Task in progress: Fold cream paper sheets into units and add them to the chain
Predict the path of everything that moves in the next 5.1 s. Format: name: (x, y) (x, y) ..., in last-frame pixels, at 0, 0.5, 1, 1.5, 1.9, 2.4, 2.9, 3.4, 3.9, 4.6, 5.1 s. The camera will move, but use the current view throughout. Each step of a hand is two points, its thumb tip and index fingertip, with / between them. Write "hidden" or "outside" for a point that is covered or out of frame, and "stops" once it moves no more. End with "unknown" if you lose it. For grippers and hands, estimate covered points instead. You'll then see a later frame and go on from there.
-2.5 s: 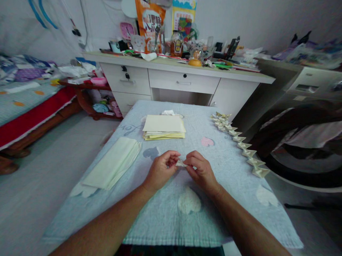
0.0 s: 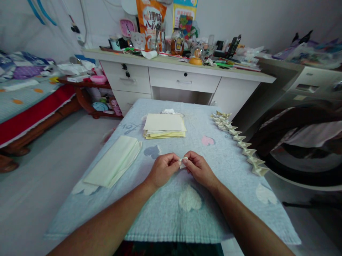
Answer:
left hand: (182, 162)/(180, 167) (183, 162)/(181, 167) (182, 161)/(180, 167) (181, 157)/(180, 166) (181, 159)/(179, 163) (184, 167)/(176, 171) (184, 168)/(177, 171) (184, 165)/(180, 168) (181, 160)/(179, 162) (178, 166)/(181, 166) (178, 169)/(182, 164)
right hand: (183, 160)/(184, 164) (184, 161)/(185, 165) (184, 161)/(184, 165) (184, 161)/(186, 167) (182, 167)/(184, 167) (185, 163)/(189, 169) (184, 163)/(187, 168) (185, 162)/(188, 168) (183, 166)/(185, 170) (186, 166)/(184, 166) (188, 168)/(183, 166)

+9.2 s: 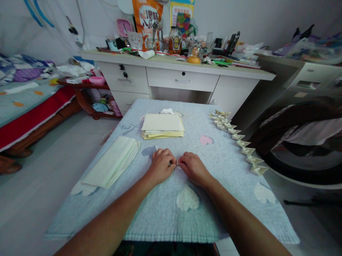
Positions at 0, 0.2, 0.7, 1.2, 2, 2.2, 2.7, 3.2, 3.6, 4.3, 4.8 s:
right hand: (179, 164)/(179, 167) (180, 165)/(180, 166) (184, 166)/(183, 167) (182, 163)/(182, 165) (184, 163)/(183, 164) (184, 162)/(183, 164) (184, 161)/(184, 163) (184, 161)/(183, 162) (184, 161)/(183, 161) (182, 165)/(182, 161) (179, 165)/(178, 162)

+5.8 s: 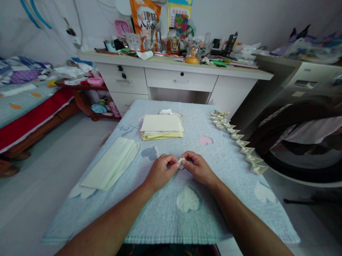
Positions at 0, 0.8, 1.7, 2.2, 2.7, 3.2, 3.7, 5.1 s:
left hand: (179, 164)/(177, 166) (181, 165)/(179, 167) (180, 164)/(180, 167) (181, 166)/(180, 163) (180, 164)/(179, 165) (180, 165)/(177, 165) (179, 162)/(176, 159) (178, 170)/(179, 171)
right hand: (181, 161)/(182, 163) (181, 161)/(182, 164) (180, 166)/(182, 170) (178, 168)/(182, 173) (181, 168)/(181, 172) (179, 167)/(181, 171) (178, 165)/(179, 165) (183, 169)/(180, 168)

